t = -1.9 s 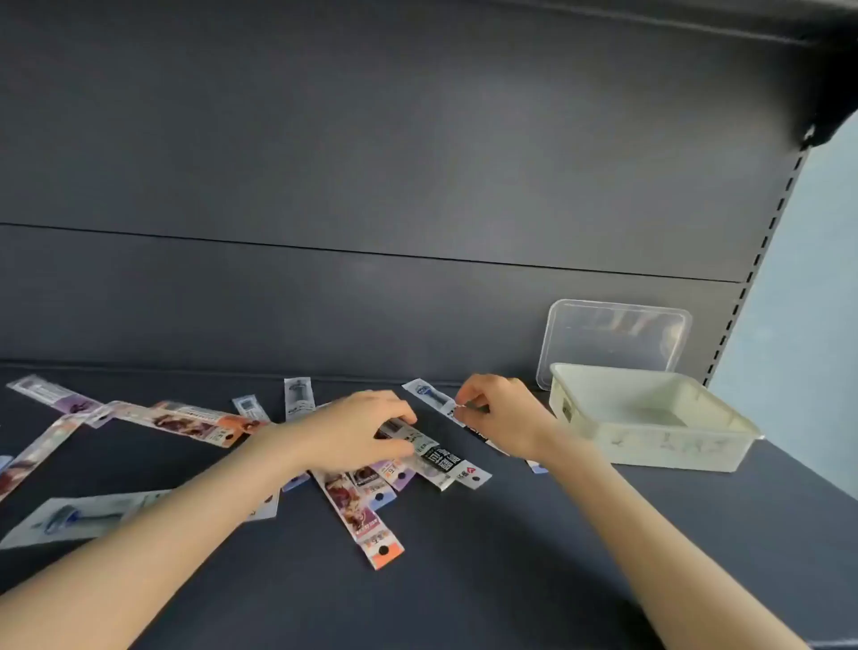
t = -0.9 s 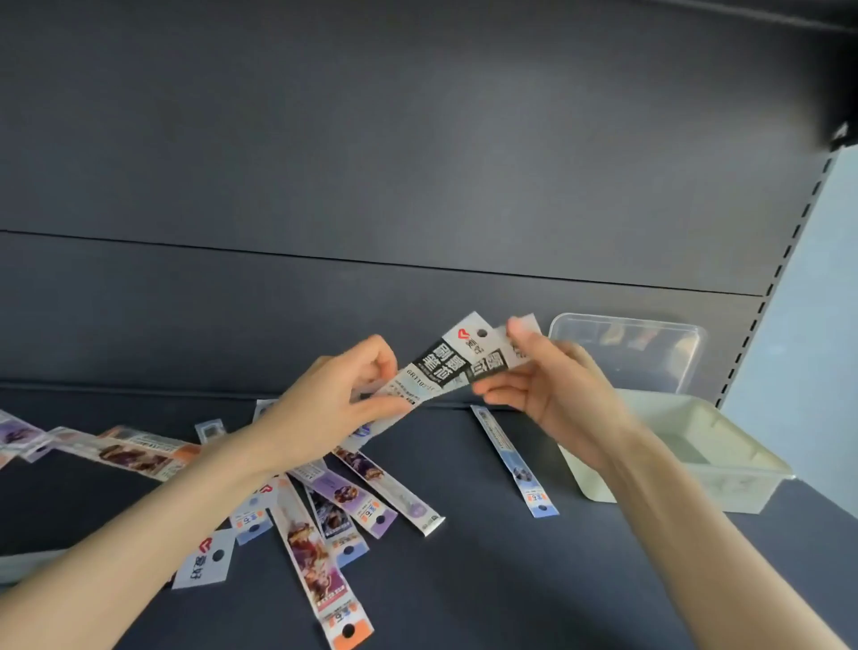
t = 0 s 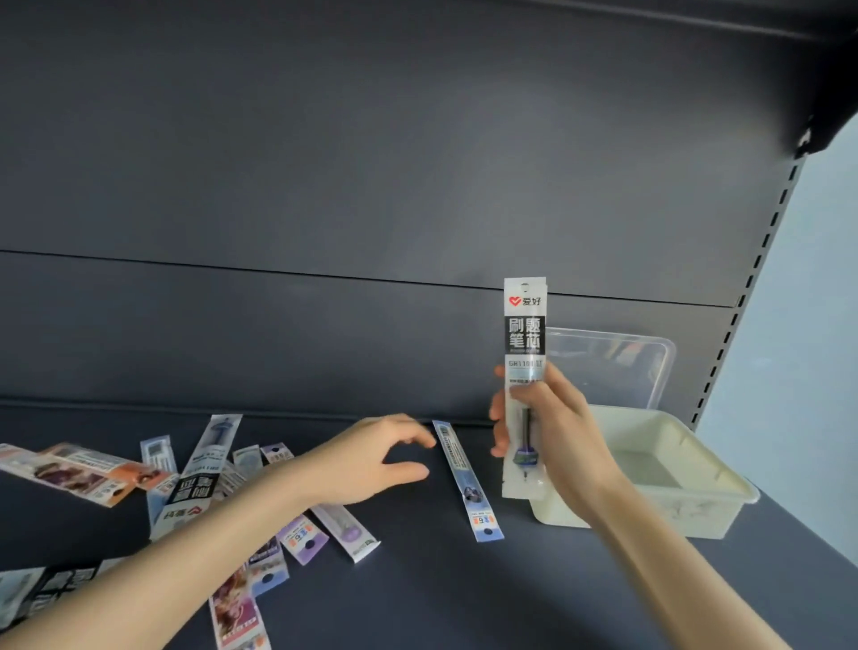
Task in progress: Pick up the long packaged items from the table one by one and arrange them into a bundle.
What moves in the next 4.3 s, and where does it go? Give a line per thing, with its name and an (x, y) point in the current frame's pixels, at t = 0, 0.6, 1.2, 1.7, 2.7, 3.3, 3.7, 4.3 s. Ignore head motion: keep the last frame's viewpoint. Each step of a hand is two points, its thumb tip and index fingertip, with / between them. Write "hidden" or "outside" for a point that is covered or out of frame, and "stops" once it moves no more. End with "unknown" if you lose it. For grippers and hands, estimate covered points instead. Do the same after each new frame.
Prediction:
bundle of pen refill packets: (524, 389) (506, 396) (434, 414) (426, 428) (420, 449) (412, 431) (383, 443) (371, 431)
blue illustrated refill packet: (466, 480) (440, 429) (396, 424) (405, 425) hidden hidden hidden hidden
purple and white refill packet: (328, 512) (328, 512) (328, 512) (320, 509) (352, 468) (357, 440) (363, 453) hidden
purple illustrated refill packet: (282, 516) (282, 516) (282, 516) (282, 516) (348, 478) hidden hidden hidden
left hand: (430, 465)/(442, 438) (413, 429)/(410, 431) (317, 501)/(338, 458) (332, 516)/(343, 499) (357, 446)/(371, 444) (337, 376)/(344, 380) (416, 378)/(400, 348) (267, 450)/(252, 431)
right hand: (512, 387)/(495, 377) (467, 391)/(470, 403) (402, 406)/(393, 405) (386, 424)/(387, 452) (366, 493)/(372, 490) (358, 443)/(366, 458) (341, 495)/(351, 467) (319, 435)/(334, 468)

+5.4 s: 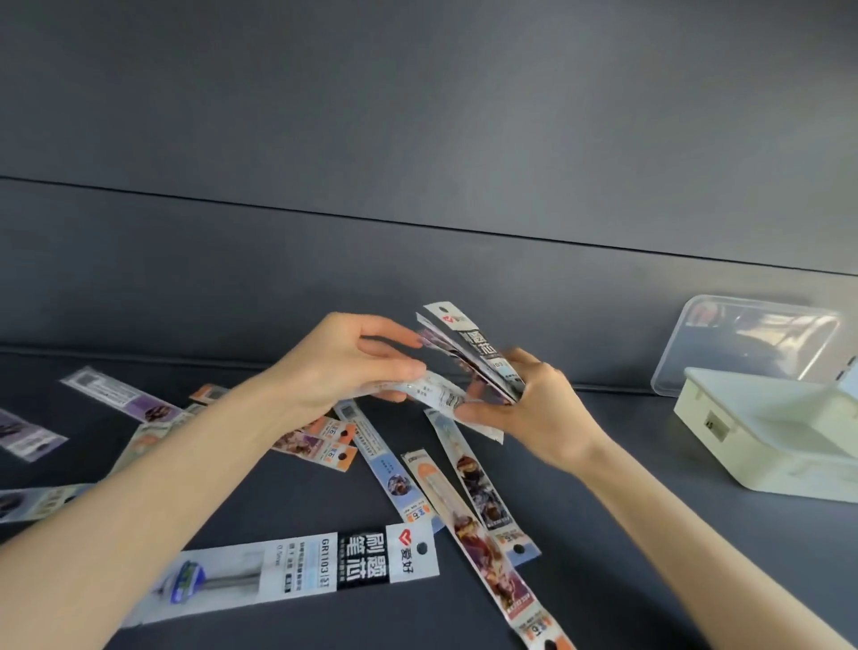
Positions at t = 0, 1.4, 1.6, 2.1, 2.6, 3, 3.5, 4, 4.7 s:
bundle of pen refill packets: (483, 359) (674, 454) (665, 448) (634, 466) (664, 457) (644, 474) (532, 423) (471, 381) (544, 362)
blue packet with dark artwork: (479, 485) (506, 500) (522, 518) (531, 487) (556, 409) hidden hidden hidden hidden
orange illustrated refill packet: (483, 550) (483, 550) (517, 521) (547, 480) (579, 437) (566, 447) hidden hidden hidden
white and black refill packet: (284, 570) (284, 570) (284, 570) (284, 570) (284, 570) (284, 570) (284, 570) (318, 523) (350, 440)
blue illustrated refill packet: (386, 466) (386, 466) (386, 466) (386, 466) (386, 466) (386, 466) (386, 466) (368, 474) (371, 421)
left hand: (423, 374)/(429, 348) (559, 584)/(554, 592) (553, 571)/(547, 537) (579, 539)/(577, 527) (637, 400)/(633, 380) (700, 432)/(689, 410) (434, 472)/(422, 431) (376, 520)/(402, 455) (399, 447)/(402, 425)
right hand: (451, 410)/(466, 389) (596, 472)/(633, 498) (595, 482)/(610, 499) (588, 545)/(593, 512) (604, 486)/(599, 475) (591, 530)/(573, 518) (479, 450)/(491, 471) (410, 403)/(432, 413) (480, 356)/(492, 379)

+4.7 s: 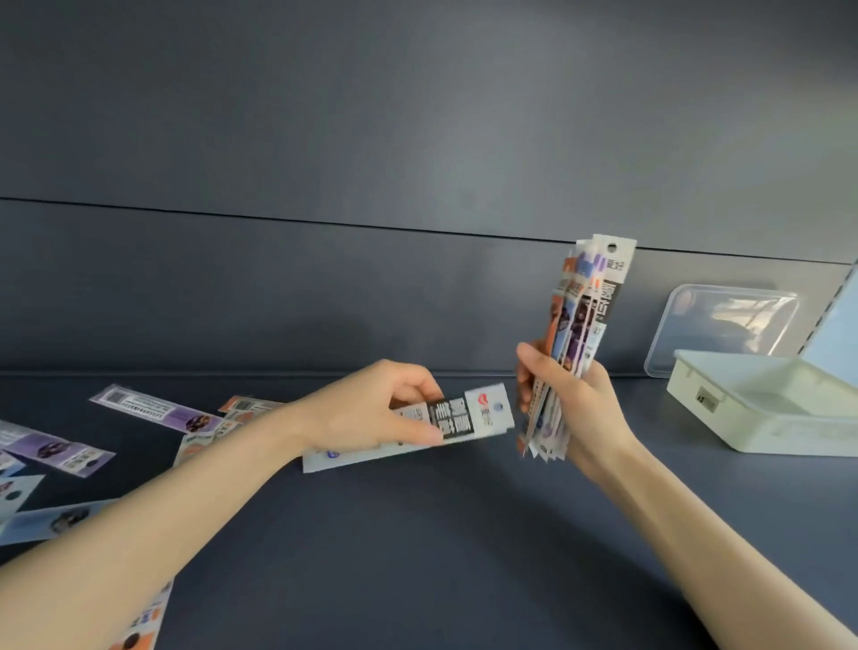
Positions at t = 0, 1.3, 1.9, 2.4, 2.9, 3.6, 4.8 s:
bundle of pen refill packets: (571, 348) (437, 383) (428, 375) (429, 374) (422, 378) (548, 452) (260, 422)
white and black refill packet: (409, 429) (408, 382) (399, 371) (403, 370) hidden hidden hidden
orange illustrated refill packet: (332, 443) (332, 443) (332, 432) (344, 365) (387, 389) hidden hidden
orange refill packet: (257, 406) (257, 406) (333, 392) (397, 380) (433, 396) hidden hidden
left hand: (447, 434)/(445, 415) (457, 358)/(462, 339) (335, 440)/(348, 419) (365, 355)/(376, 339) (395, 367)/(392, 332) (617, 413)/(589, 372) (152, 444)/(176, 414)
right hand: (513, 347)/(525, 366) (397, 436)/(401, 430) (366, 423)/(393, 410) (371, 416)/(363, 385) (389, 423)/(371, 391) (492, 549)/(474, 468) (193, 465)/(218, 484)

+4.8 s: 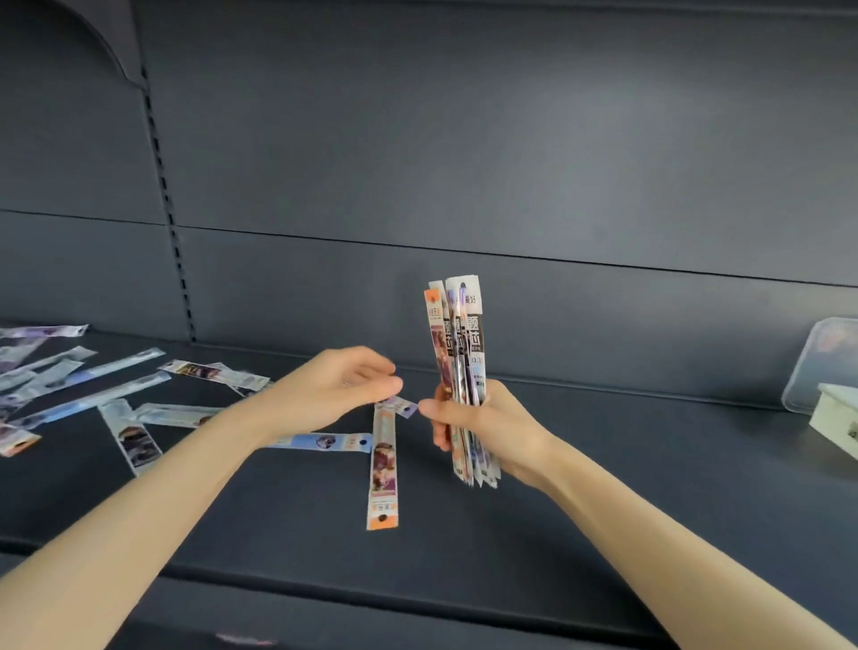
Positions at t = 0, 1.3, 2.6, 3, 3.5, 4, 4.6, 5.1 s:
bundle of pen refill packets: (463, 382) (438, 354) (453, 346) (461, 350) (442, 345) (393, 345) (353, 353) (266, 324)
orange illustrated refill packet: (383, 465) (383, 465) (411, 345) (436, 347) hidden hidden hidden hidden
purple barcode refill packet: (382, 399) (382, 399) (382, 399) (358, 390) (362, 317) (374, 347) hidden hidden
blue barcode refill packet: (295, 441) (422, 358) hidden hidden hidden hidden hidden hidden
purple and white refill packet: (214, 374) (214, 374) (214, 374) (214, 374) (214, 374) (214, 374) (214, 374) (238, 378)
left hand: (405, 384)/(405, 373) (382, 377)/(389, 356) (395, 387)/(392, 376) (381, 393)/(389, 379) (367, 313)/(361, 313) (398, 328)/(398, 293) (365, 329)/(380, 319) (176, 389)/(239, 356)
right hand: (420, 405)/(436, 419) (403, 378)/(397, 366) (407, 348)/(407, 346) (420, 359)/(423, 350) (389, 359)/(398, 348) (353, 376)/(364, 368) (309, 374)/(313, 353) (235, 340)/(239, 346)

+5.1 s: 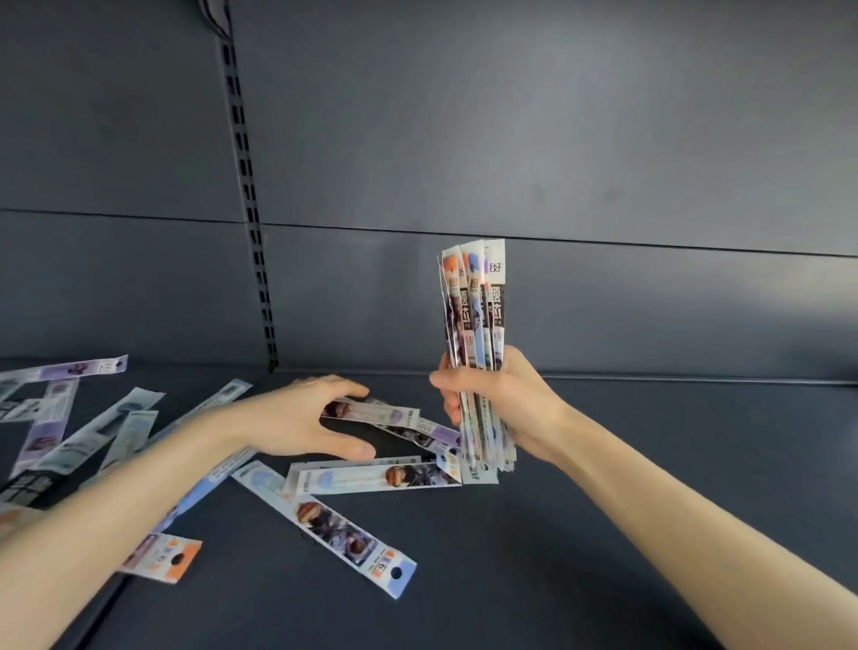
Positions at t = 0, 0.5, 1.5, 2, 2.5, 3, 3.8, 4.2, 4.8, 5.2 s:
bundle of pen refill packets: (477, 357) (427, 348) (567, 391) (596, 391) (610, 391) (620, 384) (619, 399) (596, 409) (601, 402) (581, 409)
purple and white refill packet: (355, 410) (360, 411) (504, 399) (549, 383) hidden hidden hidden hidden hidden hidden
white and black refill packet: (402, 470) (402, 470) (402, 470) (392, 444) (396, 433) (429, 355) (529, 415) (519, 441) hidden hidden
purple barcode refill packet: (429, 430) (429, 430) (429, 430) (429, 430) (465, 436) (476, 328) (557, 374) hidden hidden hidden
left hand: (377, 454)/(374, 388) (355, 417)/(354, 408) (491, 370)/(483, 333) (470, 469)/(460, 411) (490, 442)/(489, 436) (495, 306)/(495, 305) (559, 319)/(562, 326) (638, 369)/(620, 331) (650, 358)/(611, 300) (628, 373)/(604, 368)
right hand: (431, 379)/(449, 388) (379, 367)/(395, 381) (521, 440)/(515, 412) (542, 414)/(547, 395) (546, 420)/(571, 416) (552, 407)/(573, 405) (564, 428)/(548, 391) (551, 451)/(529, 412) (558, 446)/(545, 415) (528, 460)/(537, 442)

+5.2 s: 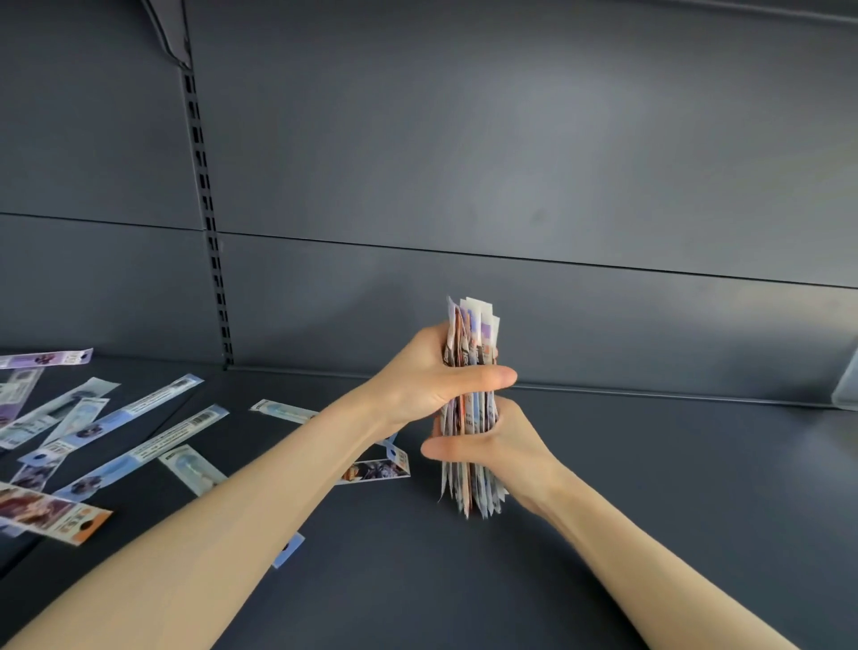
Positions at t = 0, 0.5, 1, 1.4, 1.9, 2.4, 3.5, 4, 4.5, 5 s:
bundle of pen refill packets: (471, 406) (475, 398) (474, 396) (486, 393) (483, 395) (477, 397) (453, 402) (448, 403) (456, 395) (440, 411)
blue refill packet with bent tab: (349, 472) (349, 472) (325, 447) (351, 386) (412, 378) (420, 393) hidden hidden hidden hidden
blue illustrated refill packet: (311, 418) (311, 418) (328, 449) (355, 396) (417, 381) (433, 380) hidden hidden hidden hidden
left hand: (510, 374)/(494, 370) (381, 469)/(389, 399) (358, 464)/(361, 442) (398, 387)/(401, 366) (441, 386)/(442, 362) (438, 396)/(444, 377) (504, 347)/(480, 304) (502, 339)/(485, 318) (510, 352)/(504, 303) (489, 349)/(465, 346)
right hand: (421, 451)/(433, 435) (426, 436)/(432, 423) (428, 429)/(438, 411) (431, 417)/(439, 399) (429, 426)/(427, 383) (431, 430)/(418, 387) (412, 452)/(417, 426) (404, 454)/(407, 427) (409, 442)/(413, 398) (391, 454)/(405, 438)

